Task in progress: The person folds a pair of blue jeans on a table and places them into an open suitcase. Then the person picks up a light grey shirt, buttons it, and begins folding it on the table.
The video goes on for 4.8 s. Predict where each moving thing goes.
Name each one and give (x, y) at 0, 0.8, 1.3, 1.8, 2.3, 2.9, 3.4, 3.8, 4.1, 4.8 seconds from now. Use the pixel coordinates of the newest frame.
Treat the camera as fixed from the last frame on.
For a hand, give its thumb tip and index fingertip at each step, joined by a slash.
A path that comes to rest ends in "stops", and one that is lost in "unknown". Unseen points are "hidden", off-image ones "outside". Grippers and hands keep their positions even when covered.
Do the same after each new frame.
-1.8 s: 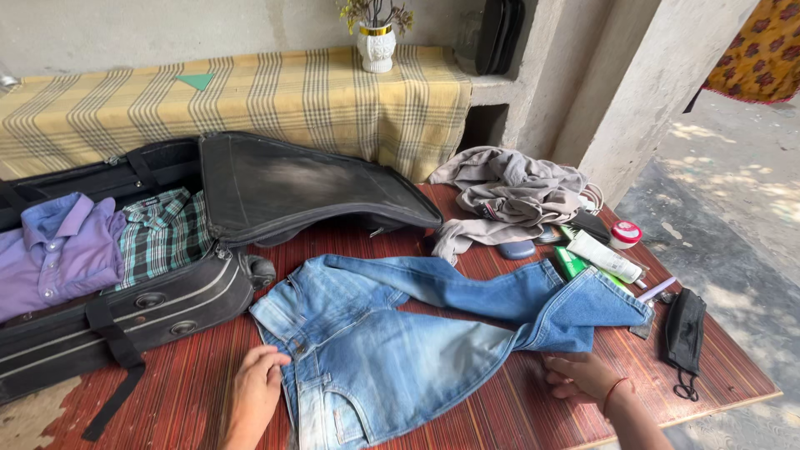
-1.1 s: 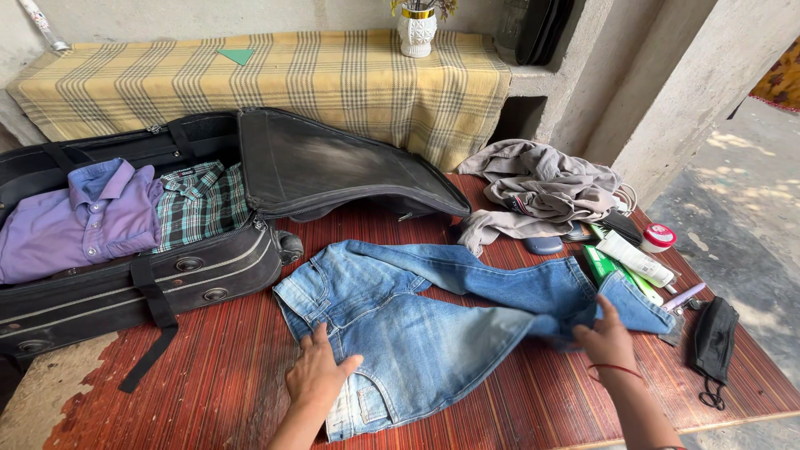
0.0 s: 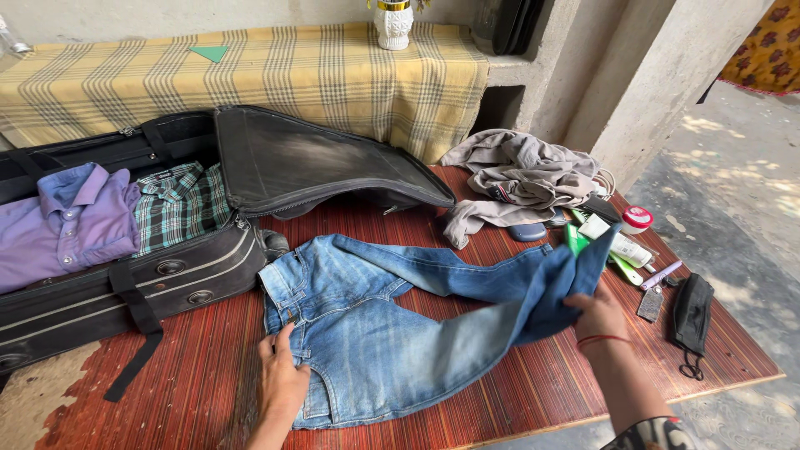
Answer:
blue jeans: (406, 328) (400, 343) (416, 339) (428, 313) (429, 304) (442, 324) stops
black face mask: (691, 315) (691, 315) (691, 315) (691, 315) (691, 315) (691, 315) (685, 289) (616, 206) (619, 228) (619, 228)
silver pill blister strip: (650, 305) (650, 305) (650, 305) (650, 305) (650, 305) (650, 305) (650, 305) (650, 305) (653, 298) (661, 282)
left hand: (305, 365)/(286, 322) (378, 314)/(386, 292) (452, 278)/(447, 268) (451, 249)/(429, 217) (451, 354)/(438, 327) (367, 372)/(358, 337) (466, 347)/(454, 307) (465, 349)/(451, 319) stops
right hand: (566, 295)/(568, 270) (581, 286)/(578, 275) (514, 294)/(510, 284) (546, 240)/(538, 221) (615, 272)/(610, 260) (646, 351)/(624, 328) (706, 299)/(724, 264) (671, 226)/(662, 191) (653, 271)/(648, 260) (673, 270)/(676, 272)

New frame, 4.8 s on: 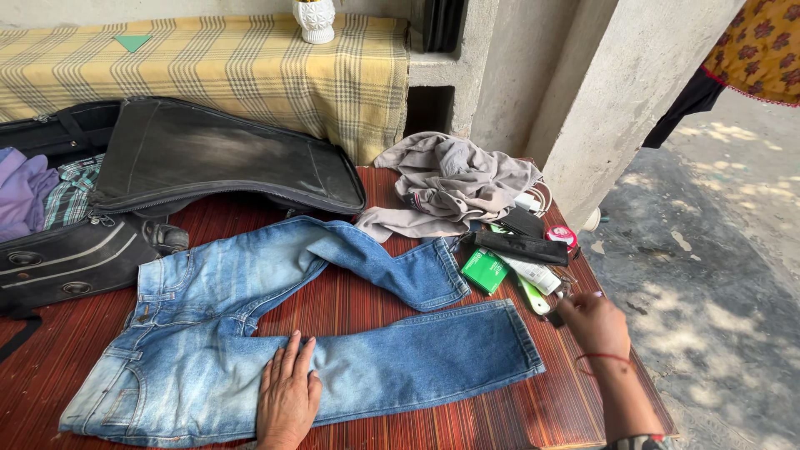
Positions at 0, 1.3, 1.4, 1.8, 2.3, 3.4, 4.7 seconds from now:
blue jeans: (294, 337) (275, 351) (293, 358) (272, 368) (265, 372) (288, 368) (278, 343)
silver pill blister strip: (558, 315) (515, 240) stops
left hand: (314, 373)/(308, 337) (296, 422)/(290, 380) (275, 420)/(279, 391) (123, 368)/(122, 347) (190, 390)/(193, 374) (158, 363)/(143, 360) (90, 428)/(101, 420)
right hand: (561, 304)/(570, 306) (533, 359)/(550, 350) (534, 360)/(560, 336) (538, 356)/(558, 347) (535, 368)/(554, 353) (548, 347)/(561, 359) (551, 353)/(550, 362)

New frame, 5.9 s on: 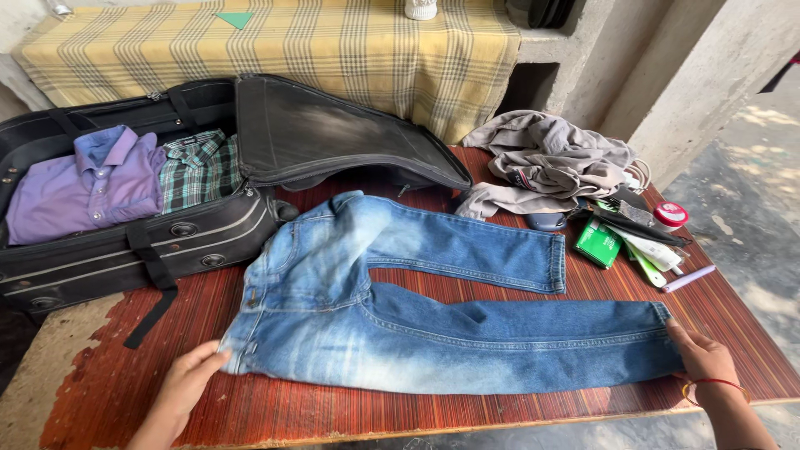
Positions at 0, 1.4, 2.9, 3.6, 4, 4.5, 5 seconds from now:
blue jeans: (419, 312) (410, 318) (429, 317) (447, 317) (454, 323) stops
left hand: (227, 354)/(234, 351) (237, 366)/(238, 369) (500, 335)/(492, 314) (558, 343)/(555, 327) (591, 350)/(571, 316) (559, 346)/(518, 309) (466, 354)/(437, 316)
right hand: (671, 321)/(669, 333) (670, 334)/(676, 333) (653, 321)/(676, 308) (645, 323)/(631, 310) (596, 344)/(596, 308) (607, 347)/(626, 299) (605, 345)/(622, 298)

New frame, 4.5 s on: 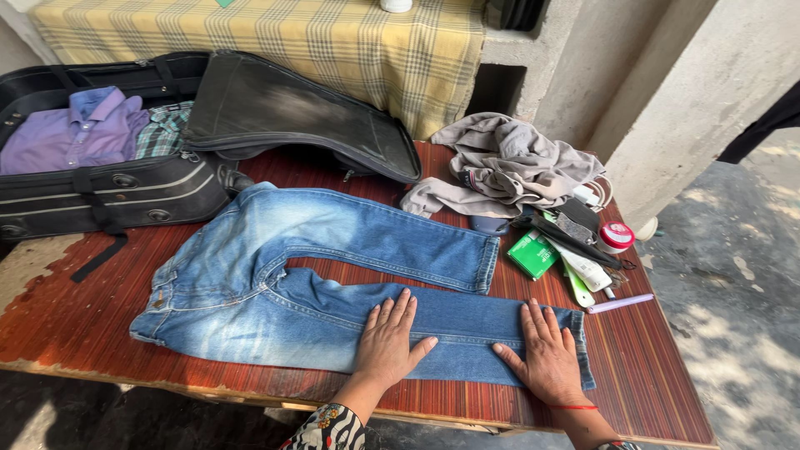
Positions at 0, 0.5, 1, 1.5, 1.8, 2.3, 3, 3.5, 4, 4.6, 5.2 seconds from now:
blue jeans: (335, 297) (341, 300) (327, 288) (313, 292) (311, 291) (319, 283) (326, 274) (304, 297) (280, 308) (231, 308) (300, 325)
left hand: (437, 338)/(413, 298) (346, 331)/(331, 292) (343, 328)/(335, 293) (308, 352)/(312, 307) (273, 349)/(280, 306) (281, 276)/(289, 263) (273, 182)/(280, 173) (196, 357)/(203, 352) (142, 238)/(181, 230) (136, 296)/(152, 292) (207, 225)/(198, 237)
right hand: (493, 348)/(527, 305) (493, 346)/(523, 303) (473, 332)/(489, 295) (381, 341)/(388, 304) (375, 340)/(386, 302) (371, 328)/(386, 290) (369, 324)/(388, 292) (379, 320)/(395, 282) (290, 263)/(350, 232) (318, 307)/(338, 267) (356, 302)/(359, 296)

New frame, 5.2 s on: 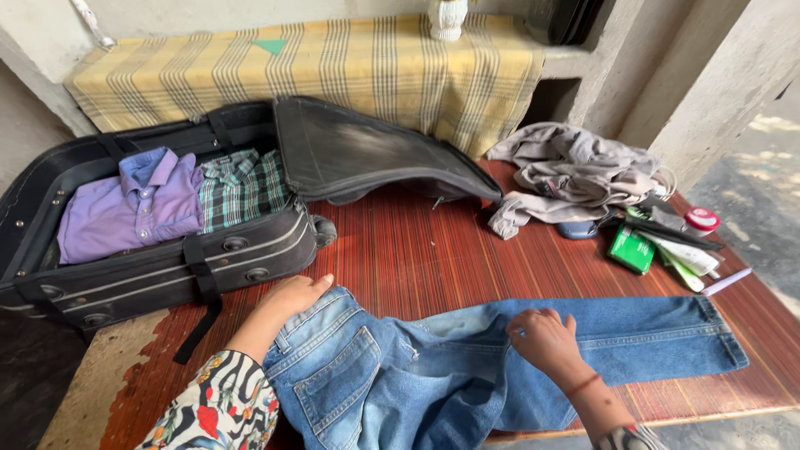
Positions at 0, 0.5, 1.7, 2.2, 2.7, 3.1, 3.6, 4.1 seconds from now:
blue jeans: (462, 363) (458, 360) (448, 351) (451, 353) (452, 348) (451, 348) (448, 342) (456, 346)
left hand: (331, 275)/(312, 289) (331, 318)/(348, 294) (283, 296)/(291, 281) (298, 293)/(293, 268) (419, 354)/(435, 349) (406, 373)/(409, 377) (458, 325)/(453, 294) (459, 332)/(425, 292)
right hand: (510, 329)/(507, 322) (468, 362)/(482, 307) (467, 360)/(473, 305) (467, 364)/(474, 302) (475, 333)/(458, 315) (476, 329)/(459, 309) (475, 337)/(466, 309) (495, 354)/(508, 298)

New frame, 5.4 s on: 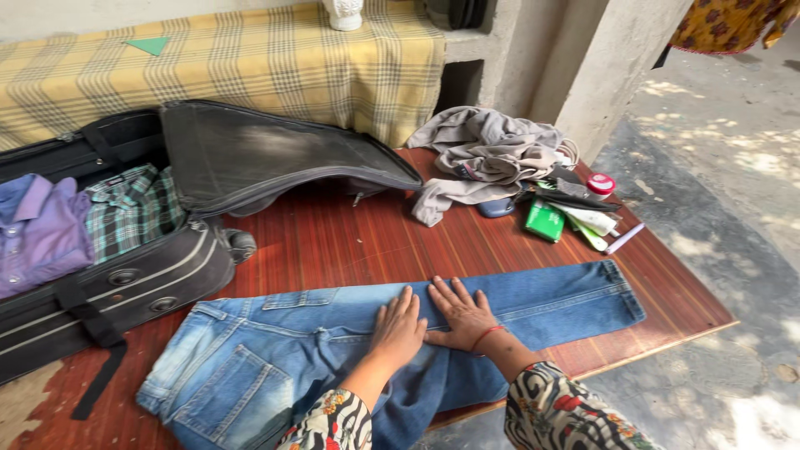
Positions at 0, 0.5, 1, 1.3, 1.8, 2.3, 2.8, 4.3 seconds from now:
blue jeans: (369, 350) (375, 346) (385, 346) (387, 345) (389, 355) (410, 356) (418, 355) (402, 314)
left hand: (425, 319)/(414, 290) (434, 320)/(419, 290) (437, 321)/(421, 291) (437, 320)/(421, 291) (444, 315)/(421, 292) (463, 362)/(451, 349) (525, 324)/(524, 308) (154, 277)/(167, 279)
right hand: (424, 342)/(433, 287) (469, 319)/(465, 286) (514, 318)/(515, 274) (551, 304)/(555, 261) (555, 302)/(561, 262) (495, 330)/(505, 321) (553, 267)/(559, 271) (598, 262)/(586, 273)

